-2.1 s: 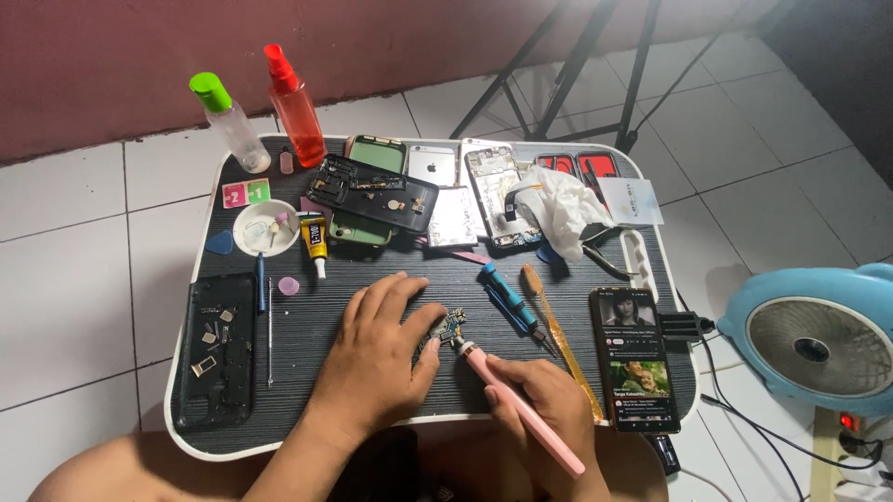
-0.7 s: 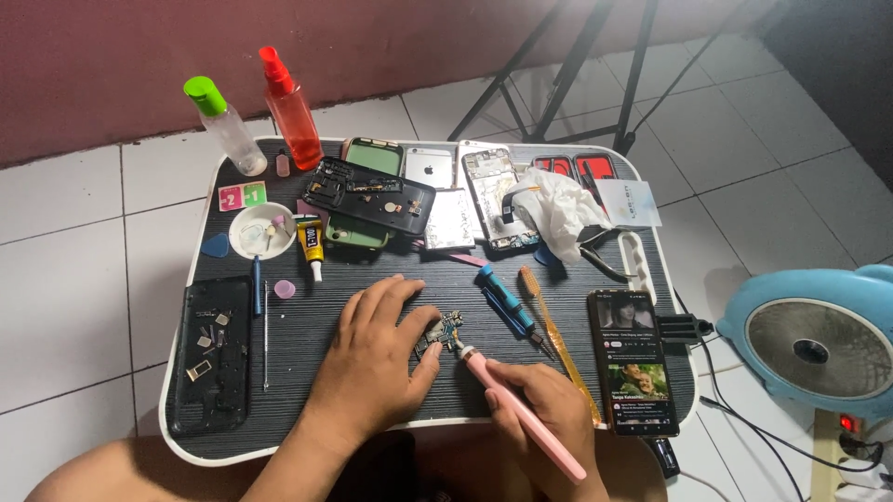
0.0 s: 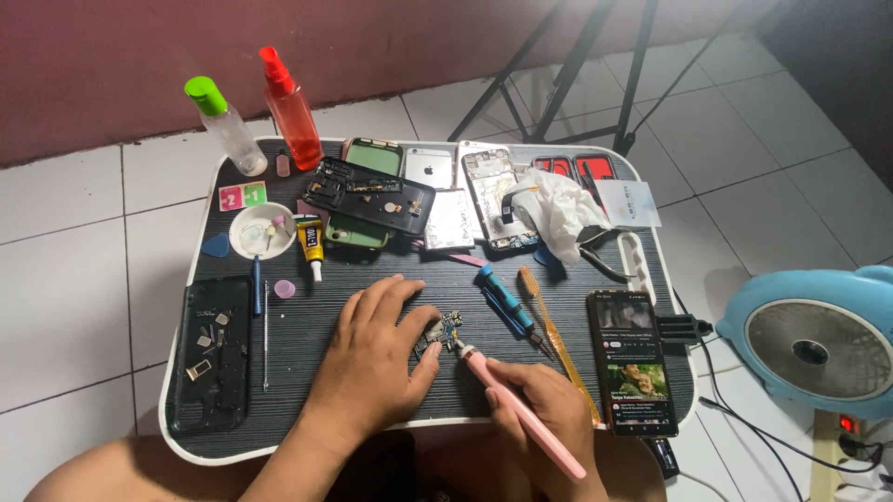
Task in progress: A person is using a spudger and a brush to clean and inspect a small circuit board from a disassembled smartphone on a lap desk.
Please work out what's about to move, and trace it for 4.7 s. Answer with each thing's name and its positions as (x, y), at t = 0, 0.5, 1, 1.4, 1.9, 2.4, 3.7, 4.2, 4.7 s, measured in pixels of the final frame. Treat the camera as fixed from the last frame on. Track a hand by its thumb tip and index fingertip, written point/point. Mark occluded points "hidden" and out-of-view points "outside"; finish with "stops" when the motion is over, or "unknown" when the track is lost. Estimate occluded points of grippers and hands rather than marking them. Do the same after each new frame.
left hand: (435, 349)/(433, 316) (435, 349)/(432, 317) (436, 349)/(433, 316) (436, 349)/(433, 316) (436, 349)/(433, 316) (436, 348)/(433, 316) (425, 355)/(440, 307) (423, 374)/(449, 306) (424, 374)/(449, 307)

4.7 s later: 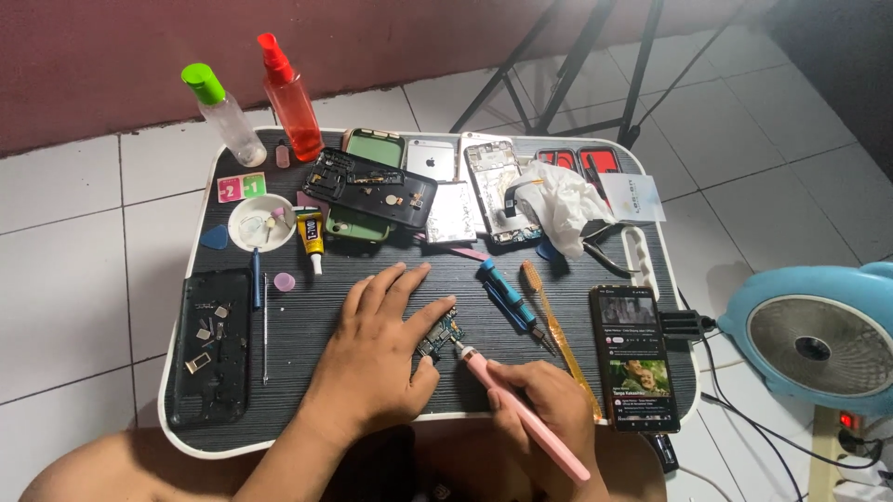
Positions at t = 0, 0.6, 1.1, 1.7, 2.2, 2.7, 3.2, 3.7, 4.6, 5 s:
right hand: (494, 394)/(490, 371) (495, 389)/(493, 369) (492, 390)/(490, 370) (495, 387)/(495, 367) (491, 390)/(485, 359) (491, 391)/(483, 358) (490, 392)/(484, 360) (491, 389)/(486, 355) stops

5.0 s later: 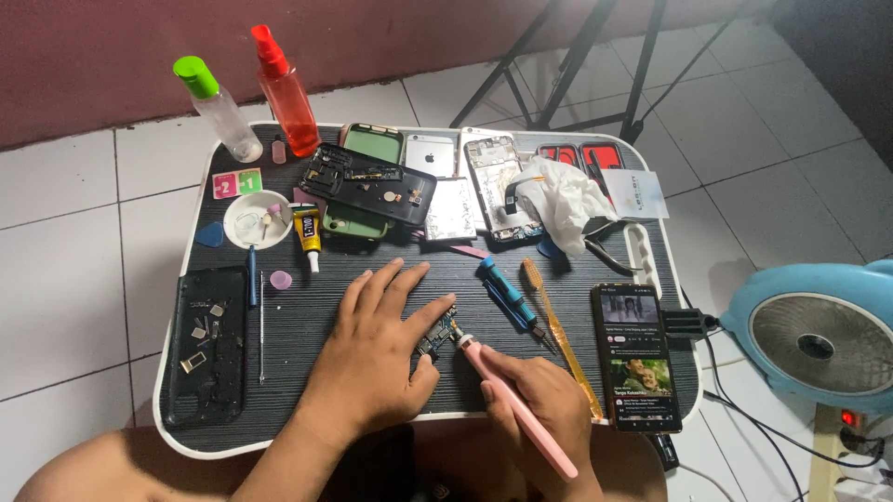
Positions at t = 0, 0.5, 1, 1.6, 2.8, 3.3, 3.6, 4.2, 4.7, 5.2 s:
left hand: (426, 365)/(450, 298) (426, 365)/(450, 296) (424, 364)/(450, 298) (426, 365)/(452, 300) (427, 362)/(449, 299) (427, 363)/(449, 298) (427, 363)/(449, 298) (425, 361)/(449, 297) (424, 361)/(450, 300) (433, 342)/(432, 310)

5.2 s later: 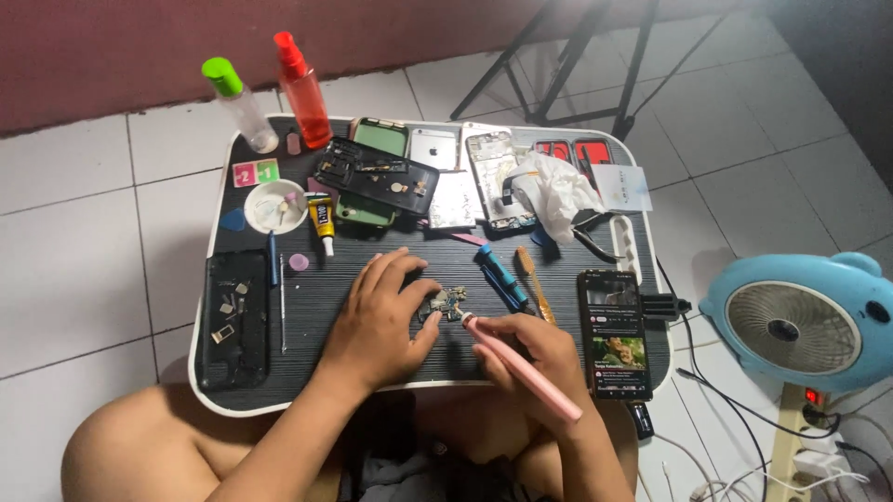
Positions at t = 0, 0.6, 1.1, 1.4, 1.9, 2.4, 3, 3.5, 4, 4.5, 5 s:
pink pen-shaped tool: (522, 367) (519, 342) (517, 346) stops
right hand: (476, 352)/(477, 326) (479, 329)/(471, 311) (472, 336)/(465, 319) (469, 337)/(462, 319) (472, 331)/(465, 311) (474, 327)/(468, 308) (469, 330)/(463, 311) stops

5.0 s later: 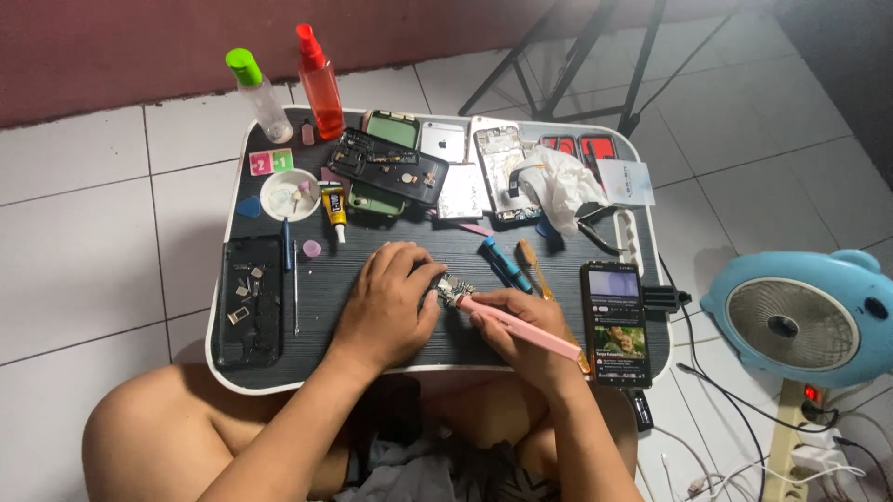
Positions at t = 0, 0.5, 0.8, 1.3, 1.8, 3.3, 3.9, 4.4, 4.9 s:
left hand: (433, 295)/(440, 272) (430, 292)/(435, 267) (430, 292)/(437, 270) (451, 313)/(445, 266) (450, 319)/(448, 252) (453, 318)/(454, 244) stops
right hand: (474, 318)/(469, 296) (475, 315)/(469, 292) (474, 317)/(467, 293) (486, 311)/(479, 291) (491, 313)/(483, 294) (493, 314)/(515, 317) (494, 309)/(493, 325) (490, 307)/(489, 322) (491, 305)/(488, 314)

